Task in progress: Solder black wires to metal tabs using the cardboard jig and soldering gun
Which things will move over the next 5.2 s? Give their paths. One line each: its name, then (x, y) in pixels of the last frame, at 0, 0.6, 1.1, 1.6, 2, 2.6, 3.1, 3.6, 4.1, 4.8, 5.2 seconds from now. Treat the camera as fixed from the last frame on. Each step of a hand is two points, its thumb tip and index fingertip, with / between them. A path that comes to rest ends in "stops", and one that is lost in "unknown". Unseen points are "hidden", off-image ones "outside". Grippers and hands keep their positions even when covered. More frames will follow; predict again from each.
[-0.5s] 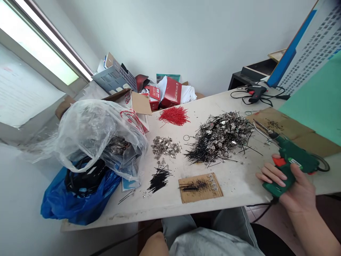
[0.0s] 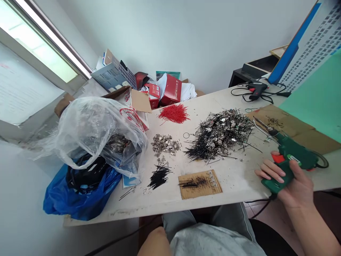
green soldering gun: (290, 155) (291, 152) (296, 154) stops
small metal tab: hidden hidden hidden (172, 158) (174, 165) hidden hidden (215, 189) (218, 189) stops
right hand: (289, 161)/(277, 158) (292, 161)/(279, 157) (297, 161)/(281, 157) (294, 160)/(281, 157) (293, 160)/(278, 156) (295, 160)/(281, 156) (295, 160)/(283, 156) (295, 161)/(282, 156) (298, 162)/(282, 156) stops

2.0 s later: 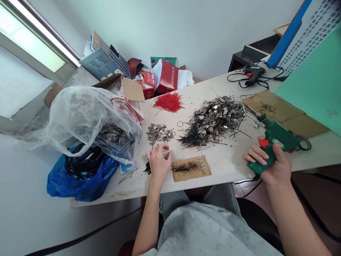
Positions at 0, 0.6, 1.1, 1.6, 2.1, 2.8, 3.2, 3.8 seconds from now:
small metal tab: (167, 153) hidden hidden (204, 173) stops
left hand: (169, 152)/(169, 149) (198, 165)/(196, 166) (204, 172)/(202, 172) (205, 172)/(203, 174) (207, 172)/(205, 174) stops

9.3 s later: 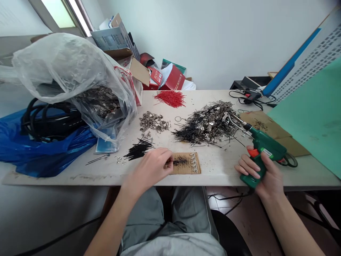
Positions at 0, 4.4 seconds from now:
left hand: (168, 161)/(171, 164) (184, 167)/(187, 168)

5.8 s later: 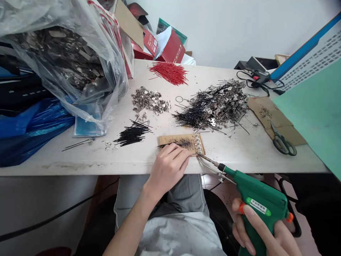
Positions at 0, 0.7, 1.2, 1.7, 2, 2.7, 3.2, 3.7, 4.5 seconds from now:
green soldering gun: (256, 200) (257, 200) (257, 201) (258, 201) (258, 201) (258, 202) (257, 202) (256, 212) (254, 206)
right hand: (246, 223)/(239, 212) (245, 207)/(237, 216) (246, 208)/(236, 216) (254, 209)/(239, 214) (255, 213)/(239, 215) (259, 219)/(242, 213) (254, 212)/(240, 214) (238, 214)/(233, 204) (238, 208)/(229, 210)

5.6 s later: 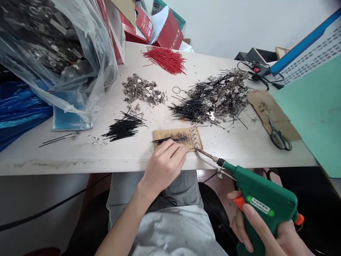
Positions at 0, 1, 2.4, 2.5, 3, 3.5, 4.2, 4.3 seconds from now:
green soldering gun: (259, 198) (260, 197) (306, 194) (313, 177) (271, 136) (272, 134) stops
left hand: (185, 153)/(188, 154) (185, 153)/(189, 153) (185, 152)/(189, 154) (185, 152)/(188, 153) (185, 152)/(189, 154) (185, 152)/(190, 153) (184, 148)/(190, 151) (188, 138)/(193, 141)
right hand: (253, 200)/(236, 204) (244, 205)/(237, 200) (277, 197)/(266, 187) (289, 183)/(275, 175) (263, 140)/(252, 136) (265, 139)/(256, 136) (270, 136)/(260, 133) (271, 136)/(260, 134)

